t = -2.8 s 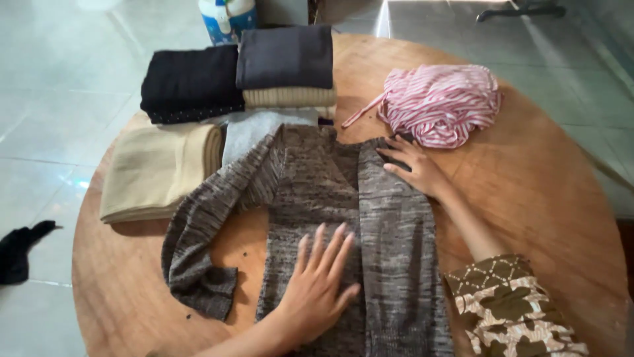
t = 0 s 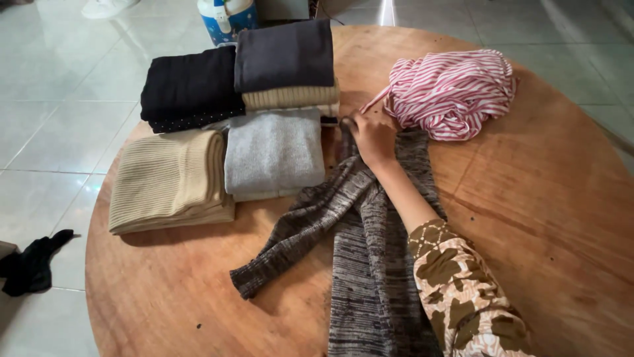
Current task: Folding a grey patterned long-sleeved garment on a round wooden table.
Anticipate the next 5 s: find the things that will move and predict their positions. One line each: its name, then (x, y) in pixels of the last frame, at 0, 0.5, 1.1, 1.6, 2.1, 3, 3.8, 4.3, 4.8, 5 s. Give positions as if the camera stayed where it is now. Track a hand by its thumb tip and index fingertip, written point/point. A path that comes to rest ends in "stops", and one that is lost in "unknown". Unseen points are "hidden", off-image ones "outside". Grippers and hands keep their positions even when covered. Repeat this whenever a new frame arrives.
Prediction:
grey patterned long-sleeved sweater: (374, 243) (374, 245) (382, 241) (383, 237) (387, 241) (388, 249) (400, 239) (388, 248) stops
right hand: (343, 122)/(353, 120) (353, 129)/(357, 138) (364, 123)/(366, 126) (376, 142)/(389, 141) (377, 130)/(390, 126) (368, 174)/(363, 181) (472, 154)/(464, 150) (436, 139)/(437, 123) (379, 167)/(380, 152) (380, 166)/(382, 152)

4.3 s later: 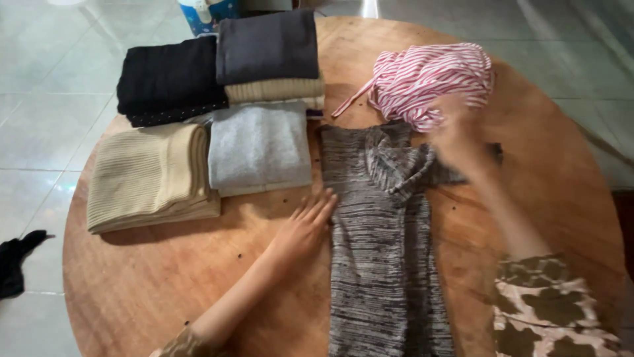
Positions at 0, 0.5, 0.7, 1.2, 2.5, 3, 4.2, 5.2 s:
grey patterned long-sleeved sweater: (381, 233) (381, 231) (384, 231) (385, 231) (383, 226) (372, 224) (376, 226) (378, 232)
left hand: (321, 227)/(328, 192) (218, 276)/(196, 245) (166, 322)/(149, 302) (219, 280)/(221, 256) (361, 320)/(366, 284) (379, 355)/(414, 343) outside (334, 117)/(333, 118)
right hand: (430, 125)/(431, 109) (373, 153)/(374, 139) (375, 152)/(377, 139) (358, 134)/(361, 125) (332, 136)/(339, 135) (333, 129)/(317, 107) (409, 148)/(417, 141) (434, 167)/(445, 172)

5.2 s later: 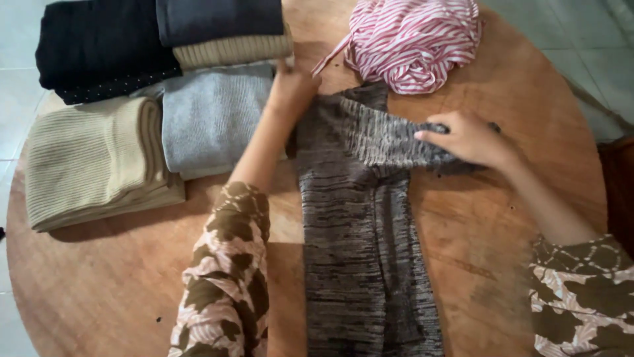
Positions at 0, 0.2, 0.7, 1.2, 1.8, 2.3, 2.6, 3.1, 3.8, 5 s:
grey patterned long-sleeved sweater: (362, 208) (363, 208) (362, 205) (361, 204) (361, 205) (369, 201) (362, 202) (363, 199) (361, 214) (356, 193)
left hand: (309, 83)/(308, 84) (321, 87)/(319, 83) (354, 81)/(351, 80) (356, 95)/(354, 83) (349, 89)/(342, 79) (343, 82)/(335, 77) (333, 80)/(330, 70) (333, 117)/(317, 87) (309, 106)/(300, 88) (294, 77)/(289, 68)
right hand: (420, 137)/(432, 141) (417, 136)/(429, 123) (376, 79)/(387, 75) (373, 96)/(365, 84) (357, 78)/(363, 84) (359, 83)/(369, 60) (348, 106)/(355, 80) (339, 130)/(343, 91) (368, 346)/(315, 341) (364, 76)/(379, 63)

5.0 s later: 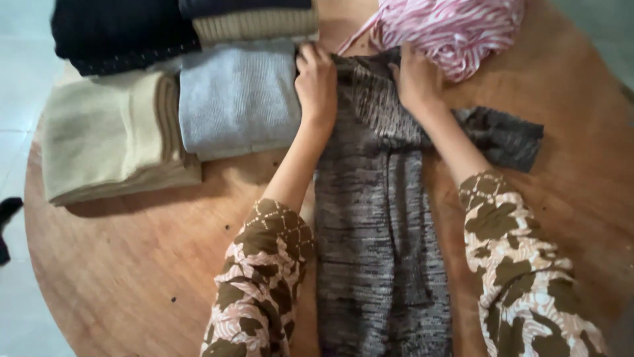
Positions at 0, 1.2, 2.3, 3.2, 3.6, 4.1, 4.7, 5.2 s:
grey patterned long-sleeved sweater: (374, 188) (372, 205) (373, 205) (372, 209) (372, 208) (372, 211) (366, 208) (366, 201)
left hand: (317, 62)/(313, 52) outside/(401, 354) outside outside (393, 350)/(419, 326) outside/(361, 273) (374, 356)/(390, 321) (397, 318)/(416, 301)
right hand: (392, 64)/(409, 51) (327, 123)/(320, 92) (326, 121)/(320, 92) (326, 122)/(319, 94) (324, 123)/(318, 94) (326, 122)/(318, 92) (327, 130)/(320, 103) (347, 149)/(354, 134)

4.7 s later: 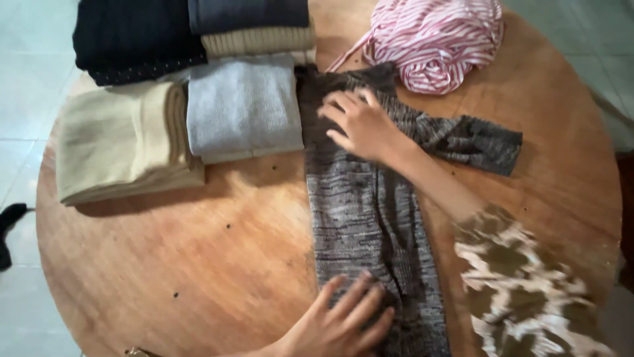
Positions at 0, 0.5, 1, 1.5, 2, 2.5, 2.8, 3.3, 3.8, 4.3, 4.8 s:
grey patterned long-sleeved sweater: (365, 206) (364, 199) (378, 198) (367, 199) (366, 193) (364, 186) (366, 186) (369, 195) (372, 197) (368, 196) (372, 185)
left hand: (374, 347)/(389, 312) (395, 308)/(413, 292) (359, 186)/(382, 164) (361, 120)/(352, 97) (360, 122)/(345, 96) (362, 119)/(350, 95) (366, 122)/(351, 96) (402, 161)/(398, 149) (397, 153)/(401, 145) (404, 164)/(406, 154) (364, 114)/(363, 102)
right hand: (327, 135)/(320, 110) (345, 152)/(352, 138) (417, 136)/(421, 114) (467, 120)/(468, 121) (472, 103)/(476, 102) (530, 48)/(521, 43) (596, 73)/(583, 74) (611, 91)/(582, 86) (564, 88)/(554, 80) (607, 96)/(619, 93) outside

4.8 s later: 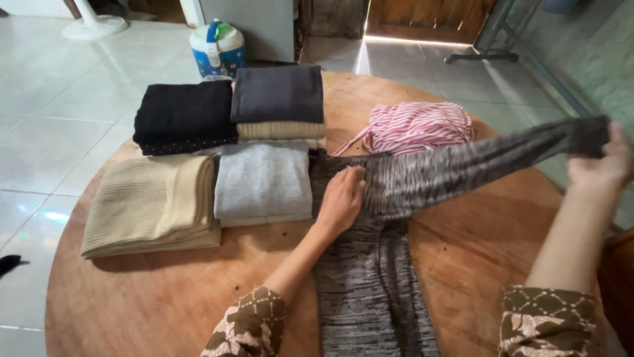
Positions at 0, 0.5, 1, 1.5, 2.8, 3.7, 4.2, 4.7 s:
grey patterned long-sleeved sweater: (367, 248) (370, 247) (376, 254) (363, 248) (373, 259) (370, 253) stops
left hand: (362, 184)/(361, 173) (365, 188)/(359, 168) (351, 168)/(353, 151) (294, 110)/(328, 110) (381, 211)/(353, 175) outside (387, 319)/(412, 299) (367, 202)/(352, 175)
right hand: (614, 126)/(606, 120) outside (451, 47)/(441, 18) (370, 124)/(358, 93) (412, 88)/(415, 69) (339, 198)/(331, 172) (385, 177)/(387, 168) (423, 173)/(426, 174)

